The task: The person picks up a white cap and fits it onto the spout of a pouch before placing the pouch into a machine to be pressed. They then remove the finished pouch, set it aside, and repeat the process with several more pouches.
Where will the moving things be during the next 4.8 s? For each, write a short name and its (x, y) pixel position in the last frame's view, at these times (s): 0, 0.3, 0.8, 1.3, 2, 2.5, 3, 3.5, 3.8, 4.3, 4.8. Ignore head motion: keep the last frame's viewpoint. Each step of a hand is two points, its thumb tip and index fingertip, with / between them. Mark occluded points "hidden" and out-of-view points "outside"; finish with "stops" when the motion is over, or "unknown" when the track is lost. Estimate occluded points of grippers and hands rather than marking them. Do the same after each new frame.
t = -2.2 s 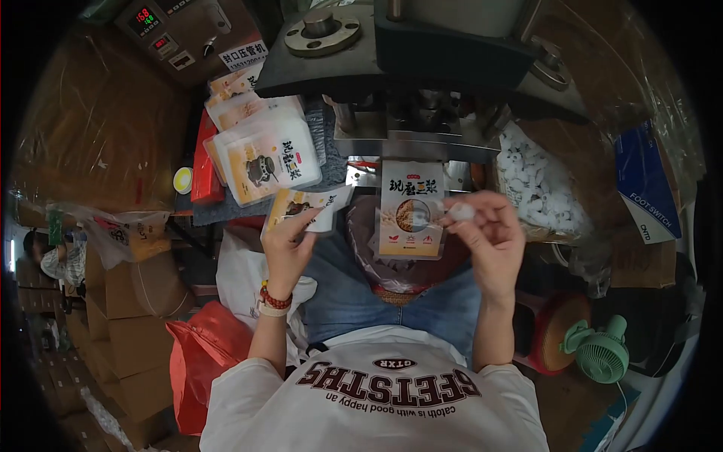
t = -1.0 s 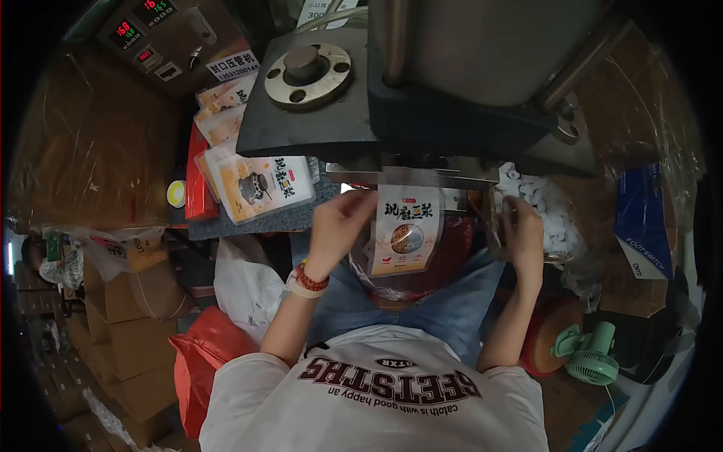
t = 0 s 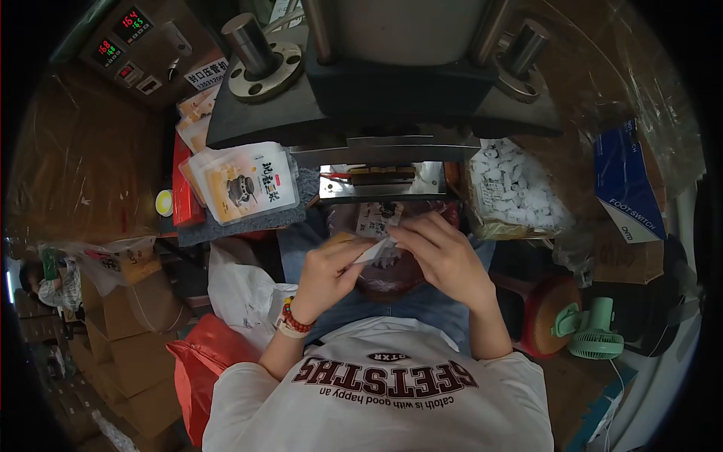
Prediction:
printed pouch: (357, 247) (385, 229) (383, 218) (383, 218) hidden hidden hidden hidden hidden hidden hidden
printed pouch: (251, 185) (251, 185) (251, 185) (308, 236) (386, 223) (383, 218) hidden hidden hidden hidden hidden
printed pouch: hidden hidden hidden (245, 184) (245, 184) (267, 217) (350, 266) (386, 225) (383, 216) (383, 216) hidden
printed pouch: hidden hidden hidden hidden hidden (251, 191) (251, 191) (251, 191) (253, 193) (330, 260) (388, 222)
white spout cap: (391, 236) (384, 173) hidden hidden hidden hidden hidden hidden hidden hidden hidden
white spout cap: hidden hidden hidden hidden hidden (481, 195) (388, 255) (387, 229) (385, 213) (383, 186) hidden
white spout cap: hidden hidden hidden hidden hidden hidden hidden hidden (501, 169) (367, 266) hidden
left hand: (362, 259)/(372, 241) (377, 201)/(384, 213) (298, 199)/(263, 165) (310, 260)/(326, 236) (375, 189)/(382, 192) (282, 242)/(281, 216) (354, 269)/(365, 254) (375, 190)/(383, 196) (296, 227)/(273, 187) (320, 274)/(342, 255) (375, 191)/(382, 196)
right hand: (409, 250)/(393, 228) (482, 187)/(490, 165) (483, 187)/(482, 170) (381, 265)/(369, 245) (490, 178)/(493, 168) (474, 205)/(477, 176) (383, 269)/(383, 243) (481, 187)/(484, 173) (498, 179)/(501, 164) (377, 275)/(365, 253) (491, 176)/(498, 161)

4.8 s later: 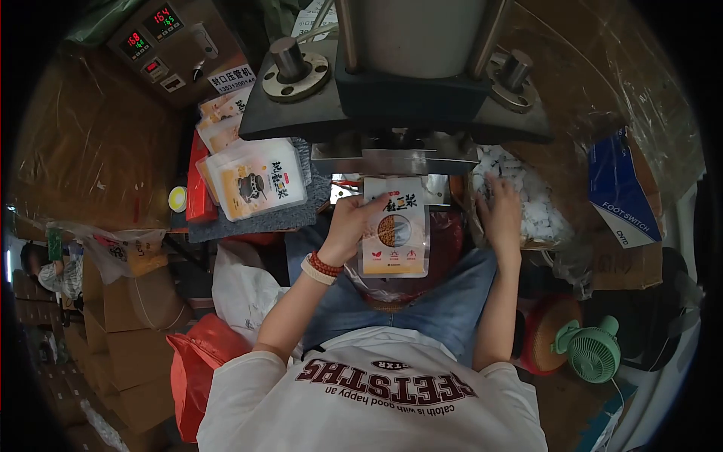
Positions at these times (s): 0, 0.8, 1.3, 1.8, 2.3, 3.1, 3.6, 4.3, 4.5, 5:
printed pouch: (260, 183) (315, 235) (380, 243) (390, 232) (389, 229) hidden hidden hidden hidden hidden
printed pouch: hidden (265, 194) (265, 194) (265, 194) (272, 198) (390, 243) (384, 224) (384, 224) hidden hidden
printed pouch: hidden hidden hidden hidden hidden (257, 183) (257, 183) (359, 255) (389, 251) (391, 219)
white spout cap: hidden (369, 242) (419, 237) (390, 177) hidden hidden hidden hidden hidden hidden
white spout cap: hidden hidden hidden hidden (495, 187) (394, 185) (393, 195) (391, 213) hidden hidden
white spout cap: hidden hidden hidden hidden hidden hidden hidden (383, 243) (397, 194) hidden
left hand: (383, 199)/(390, 204) (311, 250)/(330, 228) (382, 246)/(389, 231) (386, 200)/(392, 201) (302, 233)/(288, 193) (385, 217)/(391, 221) (328, 189)/(292, 157) (352, 259)/(363, 242) (388, 229)/(391, 230) (337, 204)/(313, 171)
right hand: (493, 188)/(499, 173) (380, 255)/(374, 233) (422, 246)/(423, 228) (497, 190)/(503, 183) (491, 200)/(495, 185) (469, 202)/(478, 180) (489, 191)/(493, 180) (397, 251)/(390, 230) (465, 211)/(476, 187) (487, 196)/(487, 182)

